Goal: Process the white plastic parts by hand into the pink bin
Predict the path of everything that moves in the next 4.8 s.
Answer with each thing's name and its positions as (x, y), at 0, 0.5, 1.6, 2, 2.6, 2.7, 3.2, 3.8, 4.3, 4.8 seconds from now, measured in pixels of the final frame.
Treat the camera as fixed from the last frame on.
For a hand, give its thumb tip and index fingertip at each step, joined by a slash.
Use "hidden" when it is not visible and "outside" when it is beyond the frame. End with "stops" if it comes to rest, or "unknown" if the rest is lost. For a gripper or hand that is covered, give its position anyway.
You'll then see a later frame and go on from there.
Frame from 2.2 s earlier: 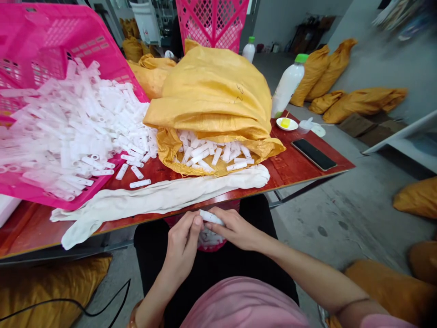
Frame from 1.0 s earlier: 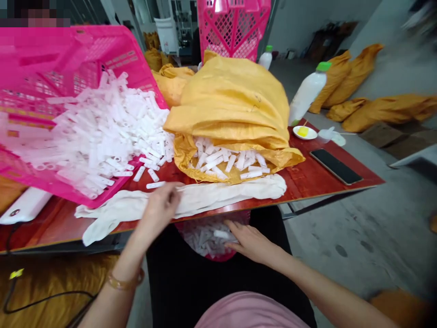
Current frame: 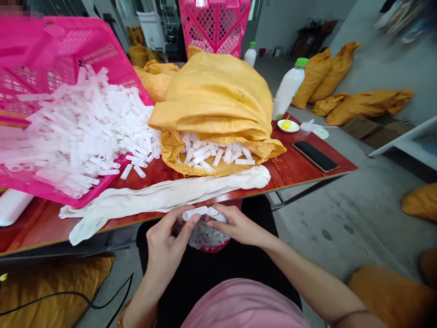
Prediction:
white plastic sleeve: (195, 213) (199, 251) (210, 231) hidden hidden hidden hidden hidden hidden hidden
white plastic tube: (217, 215) (209, 251) (214, 231) hidden hidden hidden hidden hidden hidden hidden
white plastic sleeve: (139, 171) (139, 171) (139, 171) (140, 171) (140, 182) (155, 188) (193, 208) (204, 217) (204, 214) (209, 220)
white plastic tube: hidden hidden hidden hidden (220, 155) (229, 154) (219, 209) (215, 221) (209, 215) (214, 222)
left hand: (195, 217)/(191, 209) (205, 250)/(202, 248) (216, 242)/(213, 250) (140, 172)/(137, 173) (144, 185)/(143, 184) (153, 190)/(154, 187) (194, 213)/(195, 205) (197, 213)/(193, 208) (198, 211)/(198, 223) (203, 217)/(202, 229)
right hand: (206, 226)/(207, 225) (210, 253)/(207, 252) (214, 236)/(207, 228) (225, 240)/(216, 225) (224, 158)/(219, 153) (225, 159)/(226, 153) (215, 217)/(207, 209) (206, 228)/(206, 227) (214, 214)/(205, 209) (213, 228)/(211, 227)

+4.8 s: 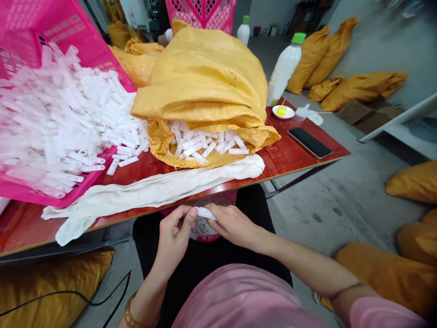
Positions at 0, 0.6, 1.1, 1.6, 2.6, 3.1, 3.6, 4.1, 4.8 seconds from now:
white plastic sleeve: (128, 161) (128, 161) (126, 162) (146, 186) (197, 213) (196, 222) (195, 217) (200, 222) (205, 218)
white plastic tube: hidden hidden hidden (207, 147) (203, 212) (199, 224) (204, 220) (206, 227) (210, 222)
left hand: (196, 210)/(196, 222) (210, 229)/(211, 224) (136, 160)/(132, 164) (156, 186)/(150, 183) (192, 212)/(197, 197) (184, 186)/(197, 175) (190, 218)/(193, 226) (198, 225)/(199, 230) (202, 234)/(205, 231)
right hand: (207, 220)/(206, 219) (203, 224)/(207, 225) (212, 210)/(208, 205) (208, 151)/(202, 148) (202, 213)/(198, 211) (194, 225)/(190, 224) (196, 227)/(198, 231) (202, 223)/(206, 229) (205, 229)/(205, 230)

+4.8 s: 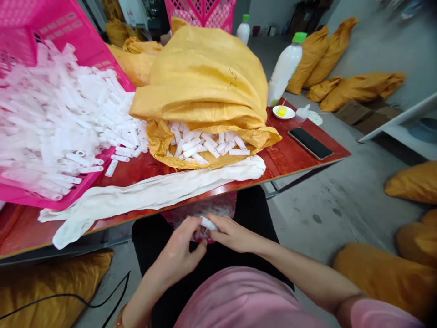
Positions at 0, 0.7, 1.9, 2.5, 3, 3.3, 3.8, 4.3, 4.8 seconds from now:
white plastic sleeve: (111, 168) (128, 171) (180, 198) (195, 213) (203, 213) (205, 219) hidden hidden hidden
white plastic tube: hidden (220, 148) (218, 204) (210, 214) (213, 217) (215, 221) hidden hidden hidden
white plastic sleeve: hidden hidden (116, 184) (116, 184) (116, 184) (116, 184) (116, 182) (132, 190) (176, 199)
white plastic tube: hidden hidden hidden hidden hidden hidden hidden (202, 156) (213, 196)
left hand: (204, 238)/(206, 235) (136, 171)/(129, 177) (184, 203)/(181, 190) (197, 212)/(194, 202) (194, 210)/(194, 226) (200, 220)/(202, 234) (121, 184)/(125, 178) (138, 189)/(139, 183) (176, 203)/(174, 194)
right hand: (206, 233)/(206, 234) (214, 157)/(215, 158) (211, 213)/(207, 208) (202, 222)/(198, 216) (205, 221)/(200, 218) (204, 229)/(208, 232) (217, 231)/(209, 212) (200, 159)/(202, 158) (213, 203)/(204, 196)

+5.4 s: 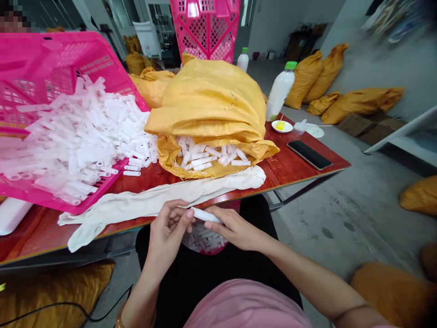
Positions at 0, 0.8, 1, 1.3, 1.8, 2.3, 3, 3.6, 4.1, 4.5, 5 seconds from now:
white plastic sleeve: (199, 213) (203, 218) (205, 219) (207, 222) hidden hidden hidden hidden hidden hidden hidden
white plastic sleeve: (132, 173) (132, 173) (132, 173) (132, 173) (135, 177) (163, 208) (199, 226) (206, 216) hidden hidden hidden
white plastic tube: hidden hidden hidden hidden (197, 162) (214, 195) (213, 228) (215, 223) hidden hidden hidden
white plastic sleeve: (132, 168) (132, 168) (132, 168) (132, 168) (132, 168) (132, 168) (132, 168) (132, 168) (132, 168) (132, 170) (146, 189)
white plastic tube: hidden hidden hidden hidden hidden hidden hidden hidden hidden (205, 159) (222, 165)
left hand: (194, 213)/(194, 205) (200, 215)/(198, 233) (199, 218)/(202, 238) (174, 202)/(177, 202) (145, 179)/(144, 179) (176, 207)/(172, 199) (200, 223)/(201, 211) (200, 221)/(203, 228) (159, 193)/(163, 191) (142, 167)/(138, 170) (154, 186)/(148, 186)
right hand: (205, 226)/(200, 221) (211, 222)/(204, 213) (209, 224)/(202, 215) (212, 234)/(206, 222) (200, 164)/(197, 162) (218, 199)/(211, 192) (206, 234)/(202, 228) (209, 225)/(202, 219) (215, 225)/(209, 216) (206, 167)/(203, 164) (216, 171)/(214, 162)

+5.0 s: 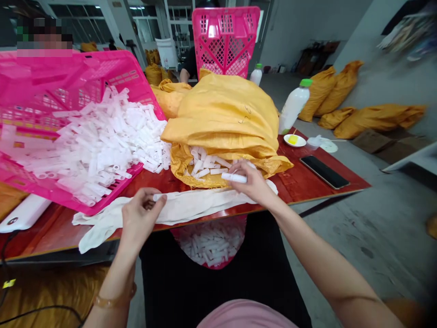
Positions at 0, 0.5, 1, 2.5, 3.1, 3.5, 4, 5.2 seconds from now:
white plastic sleeve: (158, 197) (204, 231) (209, 230) hidden hidden hidden hidden hidden
white plastic tube: (234, 178) (221, 231) (218, 234) hidden hidden hidden hidden hidden
white plastic sleeve: hidden hidden hidden (158, 172) (172, 186) (192, 214) (209, 231) (213, 233)
white plastic tube: hidden hidden hidden (216, 170) (231, 174) (221, 220) (222, 235) (219, 234)
left hand: (166, 195)/(160, 193) (209, 233)/(211, 226) (203, 231)/(202, 239) (162, 176)/(159, 177) (172, 192)/(168, 189) (188, 222)/(188, 210) (206, 229)/(204, 223) (206, 229)/(206, 248)
right hand: (227, 183)/(226, 174) (216, 233)/(212, 229) (214, 239)/(208, 233) (217, 184)/(214, 186) (234, 181)/(235, 173) (215, 228)/(211, 225) (211, 242)/(209, 237) (216, 236)/(208, 226)

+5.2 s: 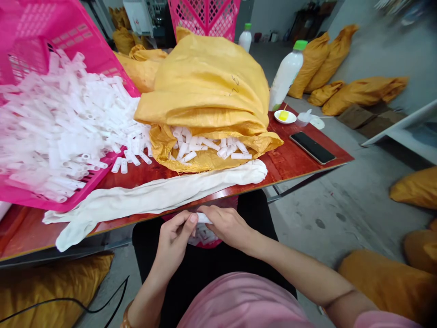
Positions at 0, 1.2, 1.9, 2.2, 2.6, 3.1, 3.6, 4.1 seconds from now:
white plastic sleeve: (145, 158) (134, 172) (173, 203) (183, 212) (196, 211) (198, 212) (204, 212) (204, 221)
white plastic tube: hidden (189, 156) (208, 200) (211, 208) (208, 214) (208, 216) (214, 215) (214, 223)
left hand: (192, 215)/(194, 234) (132, 175)/(129, 177) (174, 203)/(172, 190) (189, 214)/(187, 207) (191, 210)/(193, 198) (189, 210)/(189, 228) (208, 227)/(201, 228) (209, 237)/(208, 234)
right hand: (205, 220)/(196, 211) (195, 155)/(186, 155) (209, 209)/(206, 211) (210, 218)/(206, 219) (207, 218)/(201, 218) (206, 221)/(199, 220) (209, 224)/(207, 226) (212, 231)/(209, 232)

